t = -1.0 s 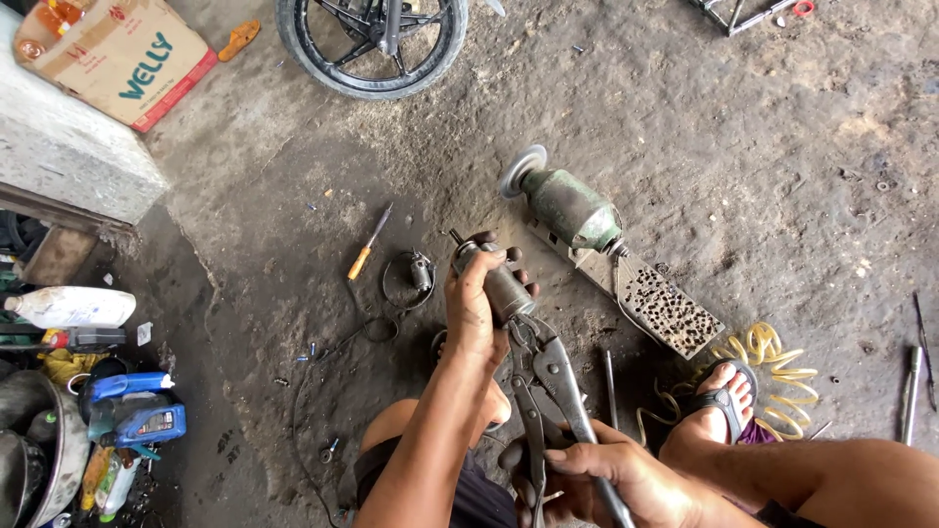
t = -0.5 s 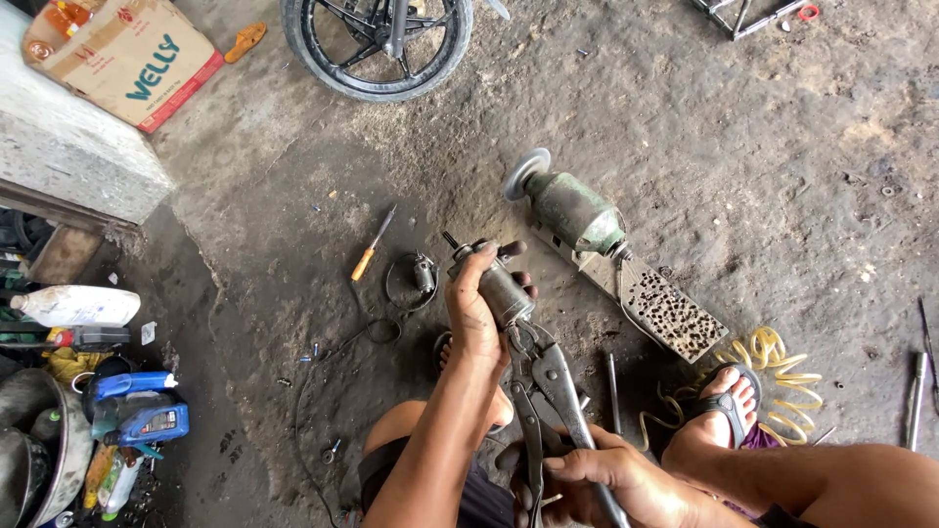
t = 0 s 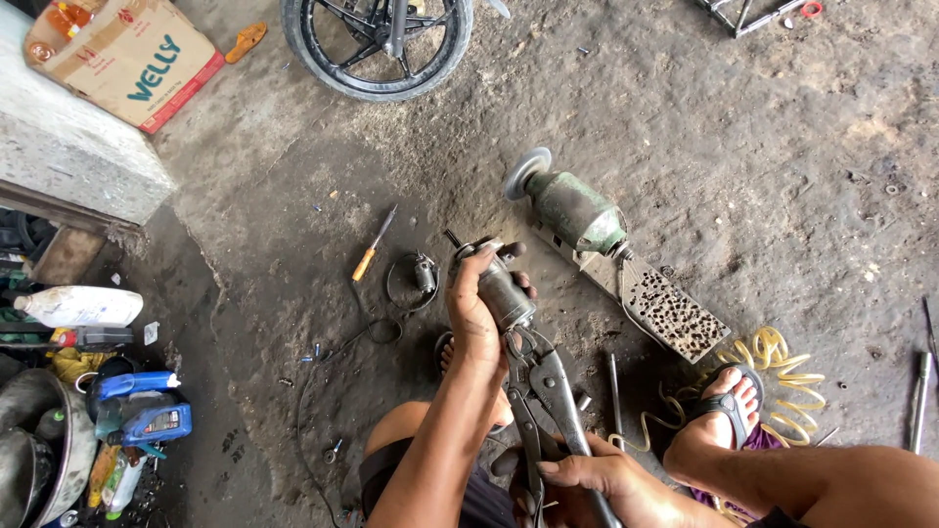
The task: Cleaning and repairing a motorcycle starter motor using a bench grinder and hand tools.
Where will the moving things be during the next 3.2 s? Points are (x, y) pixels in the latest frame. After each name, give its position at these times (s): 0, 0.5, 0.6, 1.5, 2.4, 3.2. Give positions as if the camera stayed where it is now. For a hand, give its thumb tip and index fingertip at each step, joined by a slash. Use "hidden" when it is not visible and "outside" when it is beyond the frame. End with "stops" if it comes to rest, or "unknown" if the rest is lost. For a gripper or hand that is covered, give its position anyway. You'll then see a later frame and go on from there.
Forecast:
left hand: (486, 258)/(495, 241) (491, 253)/(499, 250) (492, 252)/(503, 256) (492, 256)/(484, 272) (503, 262)/(496, 265) (509, 260)/(500, 262)
right hand: (560, 472)/(545, 474) (554, 463)/(555, 462) (557, 461)/(556, 462) (564, 464)/(560, 462) (533, 446)/(544, 447) (529, 442)/(546, 440)

